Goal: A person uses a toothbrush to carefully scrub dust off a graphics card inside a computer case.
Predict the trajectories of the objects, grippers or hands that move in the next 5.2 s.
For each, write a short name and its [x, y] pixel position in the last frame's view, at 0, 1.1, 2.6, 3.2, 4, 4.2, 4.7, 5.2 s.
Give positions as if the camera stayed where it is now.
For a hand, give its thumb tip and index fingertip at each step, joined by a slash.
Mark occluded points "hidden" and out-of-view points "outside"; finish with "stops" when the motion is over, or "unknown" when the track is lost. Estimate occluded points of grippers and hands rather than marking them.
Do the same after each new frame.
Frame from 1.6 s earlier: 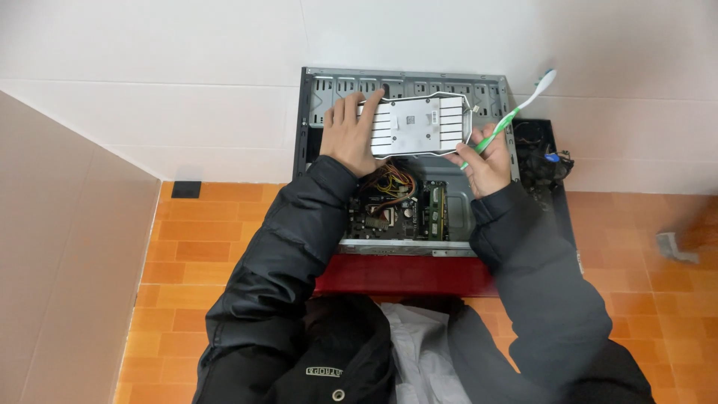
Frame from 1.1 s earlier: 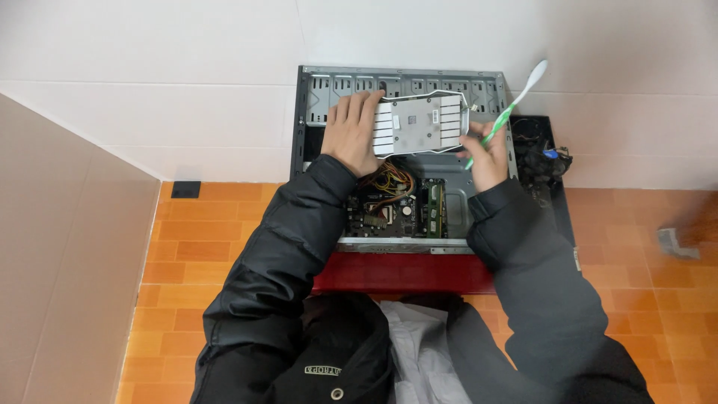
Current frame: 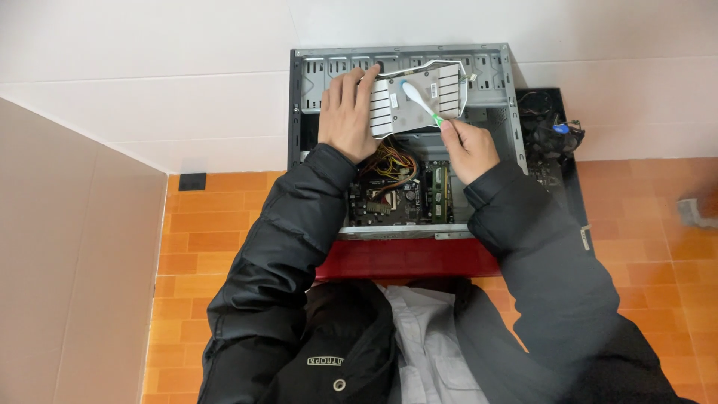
left hand: [362, 123]/[373, 66] [380, 129]/[378, 66] [380, 135]/[381, 68] stops

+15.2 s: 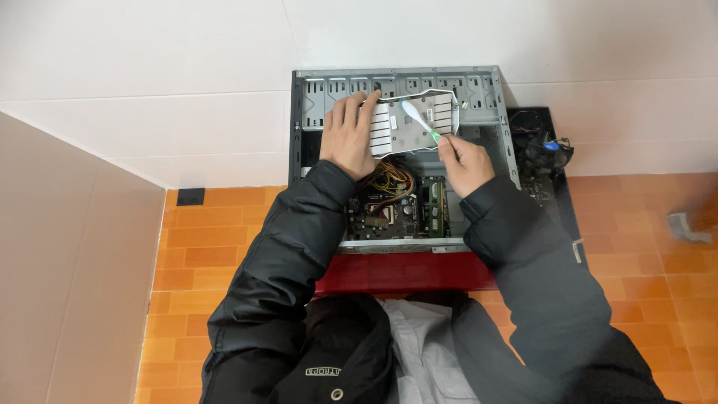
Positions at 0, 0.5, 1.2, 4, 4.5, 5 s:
silver graphics card heatsink with white shroud: [408, 123] [408, 123] [421, 150] hidden hidden [430, 102]
green and white toothbrush: [436, 136] [433, 136] [458, 119] [567, 134] [552, 137] [563, 121]
left hand: [376, 153]/[377, 90] [375, 150]/[376, 89] [380, 162]/[399, 110] unknown
right hand: [442, 141]/[444, 165] [441, 139]/[443, 163] [467, 126]/[459, 149] [534, 143]/[574, 123] [523, 145]/[530, 119] [535, 131]/[542, 107]

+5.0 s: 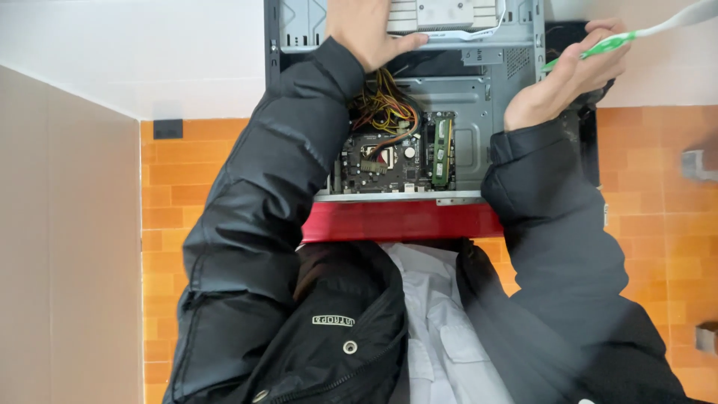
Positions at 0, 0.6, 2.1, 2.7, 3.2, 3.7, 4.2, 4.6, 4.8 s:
silver graphics card heatsink with white shroud: [442, 15] outside stops
green and white toothbrush: [617, 42] [607, 26] [443, 75] [450, 66] [453, 70] [445, 75] stops
multicolored power cable bundle with connector: [392, 141] [407, 120] [414, 80] [411, 61] [417, 82] [416, 112] [415, 144] [415, 140] [419, 133]
left hand: [423, 34]/outside [383, 158]/[377, 143] [413, 77]/[406, 69] [416, 53]/[400, 43] [416, 56]/[413, 61] [407, 99]/[413, 93] [404, 159]/[427, 124] [398, 159]/[419, 142] [402, 149]/[420, 135]
right hand: [579, 54]/[590, 23] [566, 32]/[584, 23] [430, 88]/[460, 106] [442, 74]/[466, 96] [450, 80]/[470, 97] [443, 92]/[454, 105] [440, 97]/[452, 109] [441, 95]/[453, 107] [444, 92]/[456, 109]

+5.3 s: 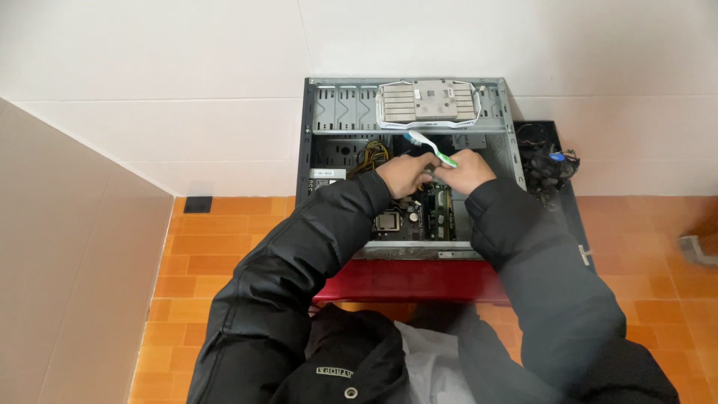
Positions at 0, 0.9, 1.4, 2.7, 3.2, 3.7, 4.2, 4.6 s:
green and white toothbrush: [443, 157] [439, 155] [441, 157] [426, 153] [425, 152] [429, 153] [435, 150] [439, 147]
multicolored power cable bundle with connector: [427, 176] [423, 167] [424, 168] [407, 153] [400, 150] [405, 152] stops
left hand: [431, 175]/[434, 168] [425, 160]/[426, 144] [425, 163]/[426, 153] [408, 151]/[404, 157] [404, 143]/[398, 151] [406, 143]/[398, 137] [411, 144]/[404, 135] [408, 144]/[404, 138]
right hand: [437, 170]/[452, 183] [429, 161]/[443, 168] [433, 159]/[444, 169] [425, 147]/[447, 178] [426, 145]/[444, 179] [430, 146]/[452, 180] [437, 144]/[455, 179] [443, 142]/[458, 176]

